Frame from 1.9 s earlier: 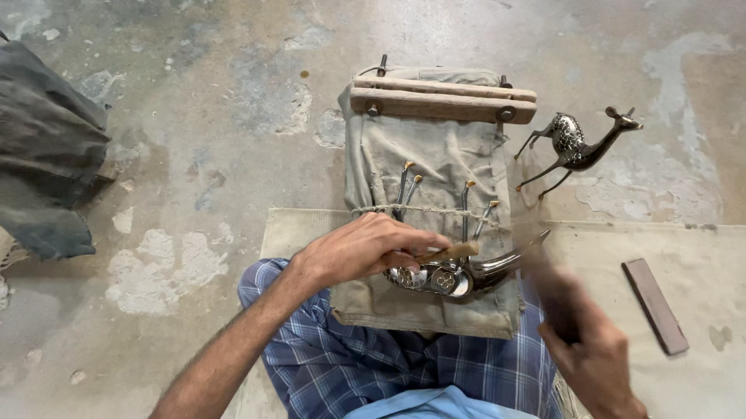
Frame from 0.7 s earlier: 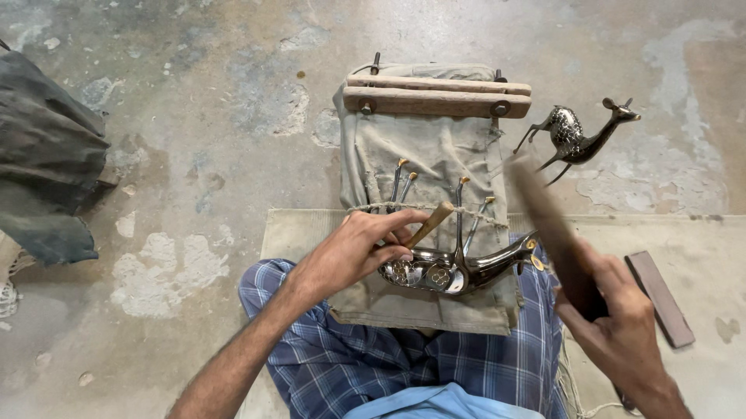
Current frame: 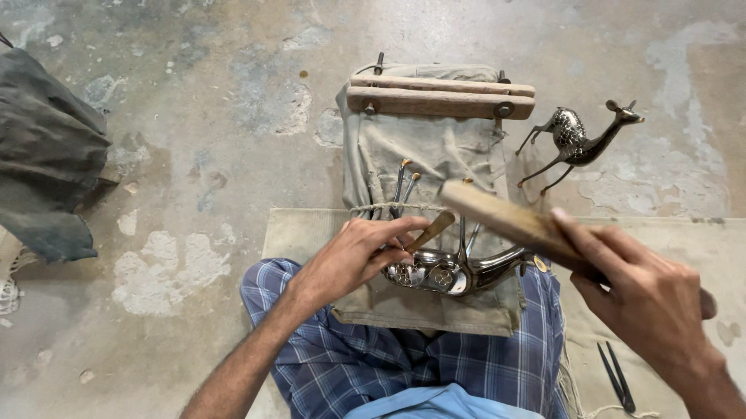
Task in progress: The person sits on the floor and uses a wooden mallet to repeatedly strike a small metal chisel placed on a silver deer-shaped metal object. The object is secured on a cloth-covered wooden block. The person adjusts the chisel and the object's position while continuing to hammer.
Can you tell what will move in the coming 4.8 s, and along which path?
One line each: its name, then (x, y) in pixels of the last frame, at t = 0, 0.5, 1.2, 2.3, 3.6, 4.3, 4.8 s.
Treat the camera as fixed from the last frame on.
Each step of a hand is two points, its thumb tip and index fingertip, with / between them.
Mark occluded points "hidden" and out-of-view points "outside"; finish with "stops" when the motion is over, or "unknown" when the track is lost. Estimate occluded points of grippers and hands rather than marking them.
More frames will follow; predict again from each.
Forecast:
long wooden mallet: (559, 242) (554, 221) (520, 161) (539, 242) (570, 288) (572, 290) (582, 318)
small chisel: (428, 234) (411, 224) (392, 218) (422, 224) (441, 245) (440, 240) (447, 262)
left hand: (407, 261)/(429, 222) (405, 252)/(412, 210) (399, 251)/(389, 211) (409, 256)/(422, 213) (415, 265)/(441, 234) (415, 268)/(442, 232) (412, 277)/(449, 255)
right hand: (573, 278)/(564, 221) (565, 250)/(551, 191) (533, 199)/(508, 133) (552, 287)/(545, 223) (545, 315)/(585, 264) (546, 321)/(580, 270) (545, 325)/(591, 290)

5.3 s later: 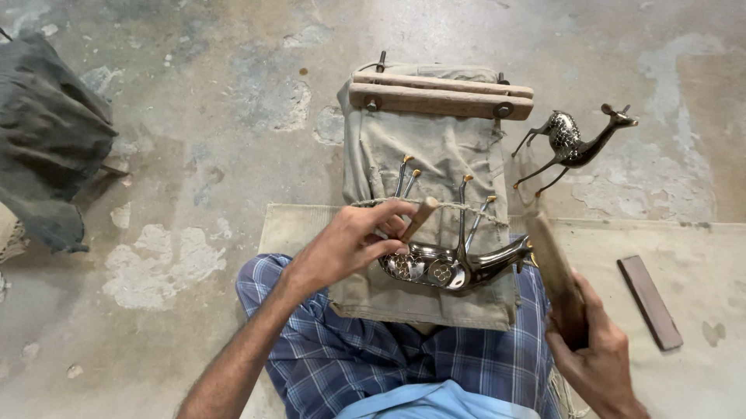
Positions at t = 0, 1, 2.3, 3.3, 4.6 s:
long wooden mallet: (563, 293) (543, 270) (498, 135) (524, 190) (561, 225)
small chisel: (415, 223) (425, 248) (381, 210) (405, 214) (401, 193)
left hand: (403, 249)/(419, 213) (403, 262)/(434, 240) (390, 244)/(377, 203) (401, 249)/(403, 204) (408, 227)/(398, 183)
right hand: (549, 329)/(579, 273) (556, 297)/(556, 260) (514, 175)/(480, 106) (545, 223)/(520, 160) (571, 268)/(576, 206)

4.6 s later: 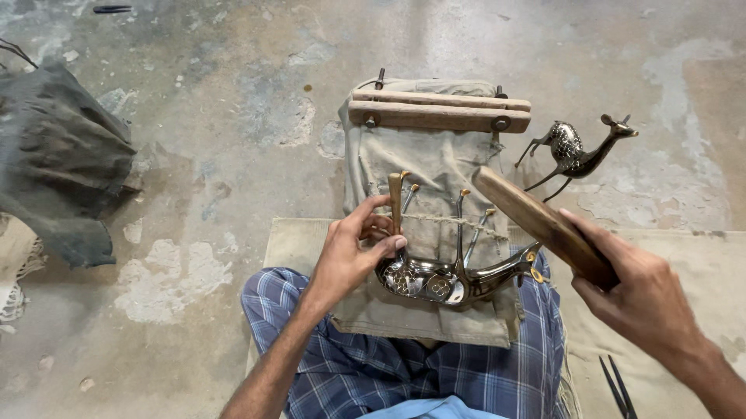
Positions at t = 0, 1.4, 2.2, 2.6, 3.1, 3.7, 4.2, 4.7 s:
long wooden mallet: (559, 236) (512, 126) (462, 116) (434, 109) (454, 98) (435, 110) (472, 117) (516, 156)
small chisel: (396, 207) (387, 203) (359, 216) (357, 218) (361, 214) (365, 210) (376, 208) (416, 210)
left hand: (404, 241)/(394, 198) (403, 235)/(386, 201) (385, 230)/(357, 214) (385, 229)/(353, 217) (388, 228)/(358, 211) (390, 227)/(362, 208) (396, 232)/(372, 203) (410, 244)/(413, 203)
right hand: (571, 280)/(574, 217) (509, 141)/(467, 125) (454, 114)/(396, 119) (431, 113)/(368, 104) (437, 112)/(396, 115) (436, 110)/(382, 105) (476, 122)/(423, 122) (536, 188)/(515, 131)

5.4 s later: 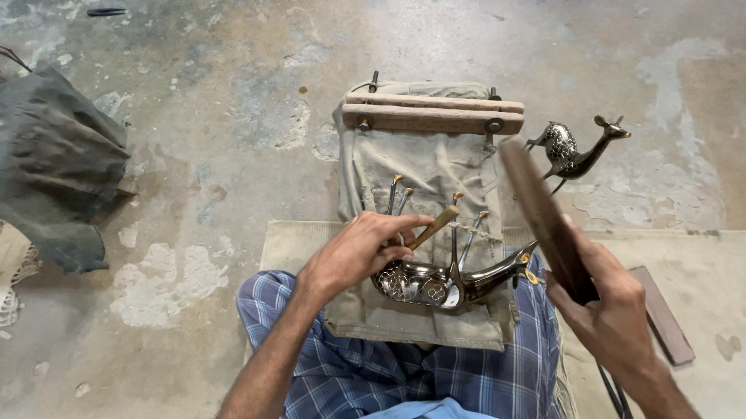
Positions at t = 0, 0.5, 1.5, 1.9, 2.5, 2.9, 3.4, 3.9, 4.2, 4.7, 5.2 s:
long wooden mallet: (559, 244) (531, 199) (501, 140) (489, 128) (535, 170) (567, 255) (556, 266) (527, 290) (515, 240) (441, 168) (330, 168)
small chisel: (430, 230) (404, 209) (367, 211) (363, 216) (326, 204) (336, 239) (362, 270) (317, 252) stops
silver deer figurine with gold ears: (443, 289) (443, 289) (443, 289) (443, 289) (443, 289) (443, 289) (446, 290) (413, 283) (402, 279) stops
left hand: (407, 256)/(432, 224) (401, 243)/(401, 202) (386, 236)/(364, 207) (385, 237)/(358, 207) (347, 216)/(321, 193) (356, 261)/(334, 231) (370, 304)/(359, 262) (338, 271)/(314, 241) (347, 264)/(312, 244) stops
right hand: (549, 280)/(572, 217) (531, 230)/(510, 177) (516, 152)/(449, 131) (492, 139)/(428, 125) (550, 211)/(540, 155) (555, 282)/(563, 241) (545, 297)/(550, 256) (518, 324)/(514, 271) (515, 279)/(500, 213) (437, 183)/(390, 156) (323, 184)/(268, 163)

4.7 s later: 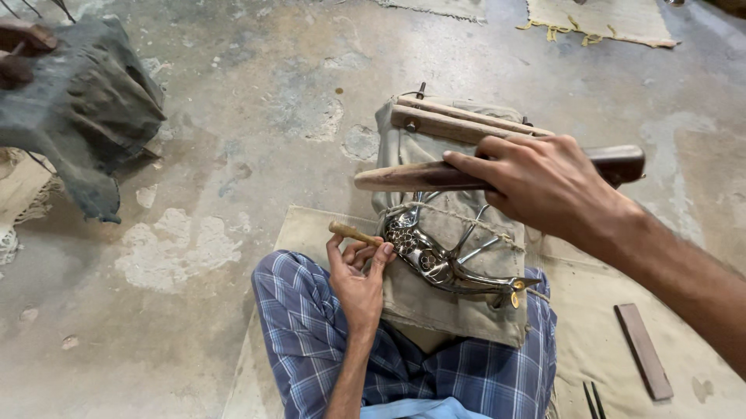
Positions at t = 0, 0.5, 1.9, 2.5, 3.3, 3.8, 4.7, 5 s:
long wooden mallet: (495, 172) (416, 149) (441, 152) (438, 154) (471, 145) (474, 145) (484, 182) (521, 198)
small chisel: (360, 236) (360, 237) (369, 238) (368, 240) (372, 236) (375, 229) (388, 230) (399, 235)
left hand: (386, 247)/(355, 229) (385, 245)/(355, 229) (394, 250)/(366, 228) (395, 251)/(368, 234) (396, 248)/(368, 227) (399, 248)/(374, 222) (405, 252)/(381, 215) (408, 256)/(397, 222)
right hand: (488, 185)/(453, 155) (405, 162)/(364, 134) (421, 182)/(369, 159) (407, 182)/(364, 150) (448, 163)/(407, 141) (443, 168)/(412, 140) (504, 211)/(465, 163) (523, 205)/(474, 177)

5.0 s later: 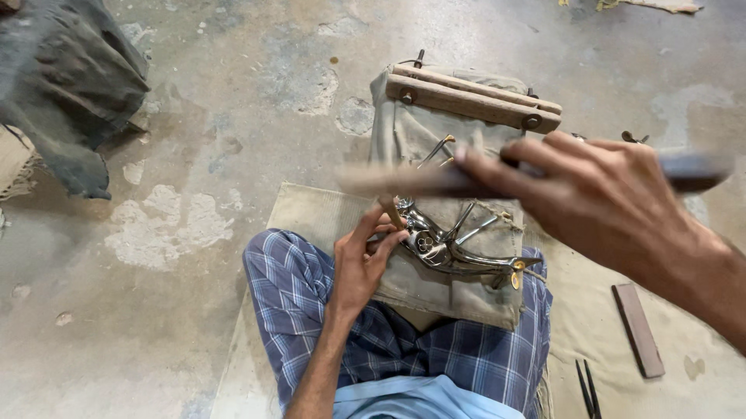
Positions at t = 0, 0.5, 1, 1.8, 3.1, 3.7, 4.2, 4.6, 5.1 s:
long wooden mallet: (525, 178) (565, 210) (567, 220) (447, 140) (457, 121) (464, 127) (511, 160) (550, 192) (573, 258)
small chisel: (394, 215) (403, 225) (411, 235) (368, 218) (366, 223) (383, 211) (409, 208) (420, 215) (445, 240)
left hand: (403, 237)/(392, 202) (404, 249)/(410, 232) (398, 250)/(420, 234) (394, 232)/(365, 212) (393, 231)/(360, 213) (403, 231)/(379, 202) (413, 233)/(404, 193) (415, 239)/(418, 197) (417, 252)/(444, 232)
right hand: (526, 185)/(475, 154) (578, 210)/(523, 206) (566, 217)/(534, 205) (461, 155)/(412, 121) (423, 162)/(376, 139) (458, 136)/(414, 111) (530, 201)/(509, 132) (550, 208)/(534, 173) (560, 243)/(572, 228)

